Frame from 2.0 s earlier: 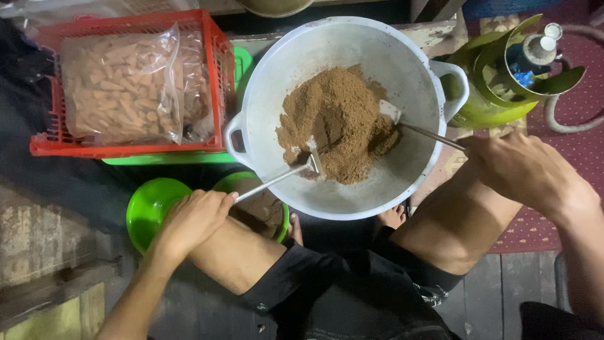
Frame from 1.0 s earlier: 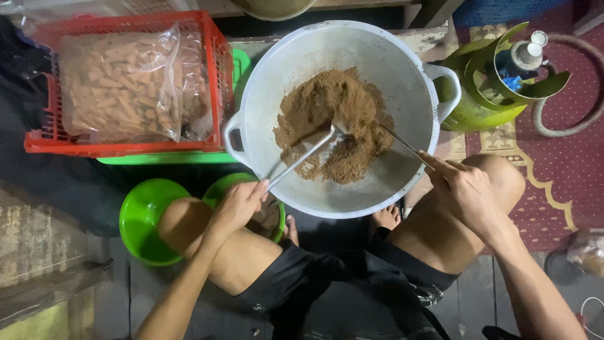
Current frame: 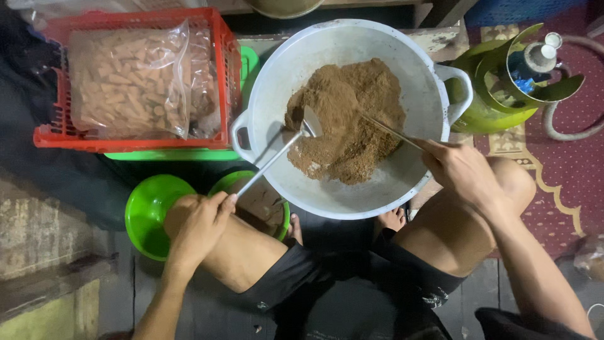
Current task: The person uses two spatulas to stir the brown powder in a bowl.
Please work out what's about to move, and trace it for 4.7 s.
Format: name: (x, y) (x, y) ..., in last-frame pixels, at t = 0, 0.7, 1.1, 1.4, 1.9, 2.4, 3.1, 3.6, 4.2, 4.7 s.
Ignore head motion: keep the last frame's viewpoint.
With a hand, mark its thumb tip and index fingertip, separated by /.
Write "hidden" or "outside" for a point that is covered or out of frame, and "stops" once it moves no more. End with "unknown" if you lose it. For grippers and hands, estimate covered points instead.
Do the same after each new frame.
metal spatula with thick silver handle: (277, 156) (286, 139) (296, 131) (282, 129) (286, 152) (291, 165) (308, 158) (288, 153) (283, 174) (306, 161)
metal spatula with thin dark handle: (385, 128) (400, 156) (407, 132) (428, 97) (396, 132) (399, 118) (393, 141) (424, 121) (417, 140) (396, 139)
left hand: (235, 199)/(226, 213) (253, 169)/(245, 190) (255, 173)/(253, 190) (241, 180)/(240, 196) (244, 195)/(231, 215) (253, 194)/(246, 209) (277, 187)/(275, 199) (254, 194)/(244, 204) (245, 195)/(226, 206) (274, 186)/(268, 204)
right hand: (429, 157)/(416, 139) (433, 177)/(427, 166) (444, 173)/(439, 149) (473, 156)/(471, 128) (436, 156)/(428, 133) (447, 146)/(459, 162) (416, 172)/(407, 154) (467, 162)/(465, 140) (455, 162)/(447, 145) (421, 168)/(418, 158)

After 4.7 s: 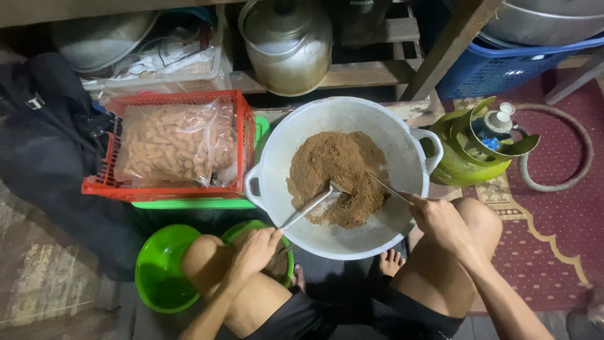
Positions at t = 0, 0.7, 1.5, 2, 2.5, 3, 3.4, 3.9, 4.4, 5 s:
metal spatula with thick silver handle: (310, 206) (287, 207) (301, 205) (303, 197) (289, 207) (300, 204) (299, 209) (295, 214) (288, 222) (301, 212)
metal spatula with thin dark handle: (387, 187) (402, 151) (374, 175) (372, 177) (397, 148) (368, 171) (372, 175) (376, 184) (401, 165) (376, 191)
left hand: (281, 228)/(275, 245) (254, 240)/(244, 253) (272, 230)/(261, 250) (277, 226)/(266, 245) (258, 235)/(250, 250) (276, 226)/(267, 243) (270, 235)/(259, 255) (267, 242)/(257, 261) (255, 252)/(244, 268) (277, 237)/(272, 248)
right hand: (411, 211)/(407, 203) (438, 182)/(428, 161) (405, 197)/(395, 184) (401, 205)/(395, 188) (442, 183)/(430, 162) (399, 193)/(394, 187) (419, 205)/(411, 186) (442, 212)/(427, 192) (486, 206)/(475, 202) (403, 222)/(393, 209)

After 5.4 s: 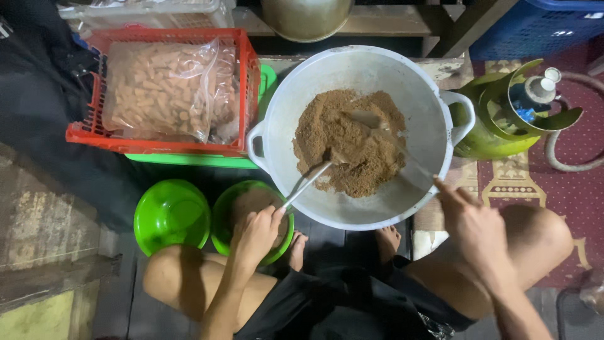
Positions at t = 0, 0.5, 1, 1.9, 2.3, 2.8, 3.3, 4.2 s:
metal spatula with thick silver handle: (311, 180) (303, 179) (318, 175) (299, 186) (325, 170) (291, 158) (287, 171) (317, 159)
metal spatula with thin dark handle: (406, 154) (417, 167) (400, 167) (420, 175) (408, 165) (421, 116) (392, 111) (369, 131)
left hand: (282, 209)/(272, 224) (271, 200)/(255, 217) (290, 198)/(281, 204) (264, 204)/(248, 223) (293, 198)/(283, 216) (255, 199)/(247, 214) (253, 194)/(241, 214) (296, 187)/(287, 196)
right hand: (461, 204)/(439, 174) (450, 193)/(474, 214) (430, 205)/(419, 185) (470, 199)/(467, 195) (438, 209)/(431, 180) (471, 153)/(457, 135) (436, 128)/(422, 117) (413, 162)/(408, 159)

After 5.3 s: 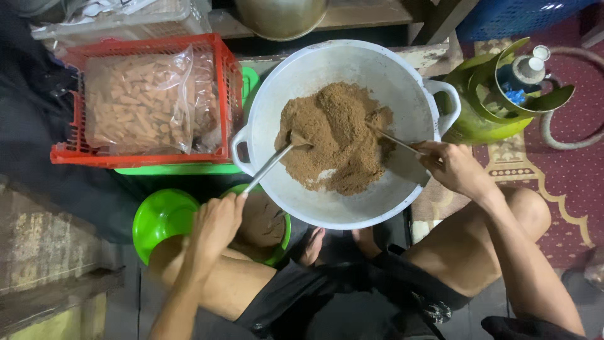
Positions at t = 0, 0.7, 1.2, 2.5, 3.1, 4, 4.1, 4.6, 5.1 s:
metal spatula with thick silver handle: (274, 161) (286, 155) (270, 159) (287, 174) (290, 174) (293, 186) (298, 189) (281, 208) (296, 186)
metal spatula with thin dark handle: (393, 139) (390, 131) (409, 100) (394, 149) (400, 151) (429, 121) (431, 119) (412, 141) (398, 151)
left hand: (246, 197)/(236, 209) (258, 195)/(252, 208) (237, 204)/(224, 220) (257, 207)/(244, 226) (259, 209)/(242, 227) (256, 228)/(242, 240) (261, 228)/(244, 246) (247, 246)/(232, 264) (264, 221)/(250, 237)
right hand: (419, 160)/(411, 149) (426, 170)/(418, 149) (446, 138)/(442, 121) (425, 164)/(420, 166) (432, 170)/(428, 167) (477, 170)/(472, 143) (477, 168)/(472, 146) (454, 174)/(441, 158) (432, 175)/(424, 161)

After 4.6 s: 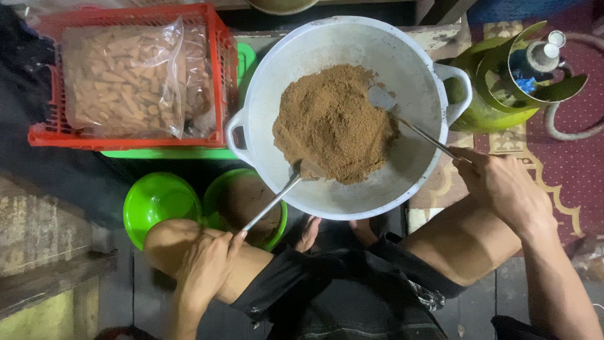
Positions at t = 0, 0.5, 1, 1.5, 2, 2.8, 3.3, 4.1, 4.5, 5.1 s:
metal spatula with thick silver handle: (278, 197) (295, 175) (305, 155) (291, 150) (258, 161) (280, 164) (257, 159) (286, 136) (262, 165) (274, 170)
metal spatula with thin dark handle: (418, 131) (402, 141) (400, 134) (410, 135) (409, 88) (394, 99) (415, 116) (416, 117) (429, 115) (416, 156)
left hand: (244, 237)/(228, 255) (261, 211)/(246, 227) (277, 186)/(267, 200) (255, 195)/(244, 206) (227, 208)/(213, 218) (242, 204)/(225, 215) (221, 195)/(205, 215) (246, 178)/(236, 190) (224, 209)/(209, 220) (237, 194)/(221, 212)
right hand: (461, 167)/(448, 150) (437, 167)/(429, 152) (425, 156)/(416, 145) (445, 171)/(437, 149) (453, 126)/(445, 111) (454, 123)/(444, 111) (478, 151)/(469, 147) (458, 155)/(451, 139) (482, 165)/(473, 140) (469, 179)/(459, 165)

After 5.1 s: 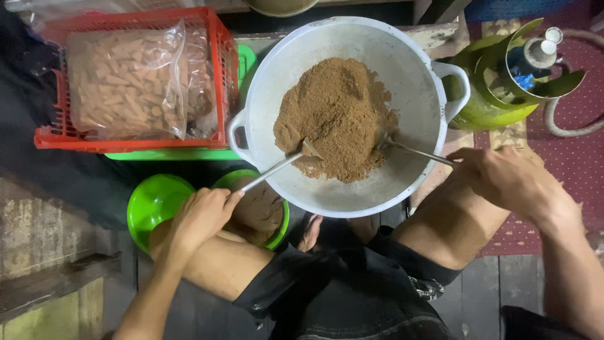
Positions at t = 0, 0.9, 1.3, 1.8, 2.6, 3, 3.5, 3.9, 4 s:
metal spatula with thick silver handle: (277, 168) (290, 163) (265, 168) (271, 183) (273, 162) (281, 140) (268, 159) (295, 184) (298, 182)
metal spatula with thin dark handle: (416, 152) (406, 139) (422, 85) (400, 115) (392, 130) (393, 117) (427, 114) (436, 110) (415, 124)
left hand: (240, 192)/(224, 210) (257, 201)/(243, 211) (233, 212)/(216, 225) (234, 221)/(218, 232) (238, 186)/(225, 205) (245, 175)/(236, 189) (228, 204)/(213, 217) (254, 215)/(238, 230) (261, 216)/(242, 231)
right hand: (470, 173)/(459, 160) (459, 178)/(445, 159) (465, 123)/(458, 107) (449, 135)/(442, 122) (419, 147)/(411, 138) (428, 143)/(420, 134) (491, 156)/(470, 134) (484, 149)/(475, 130) (459, 150)/(449, 136)

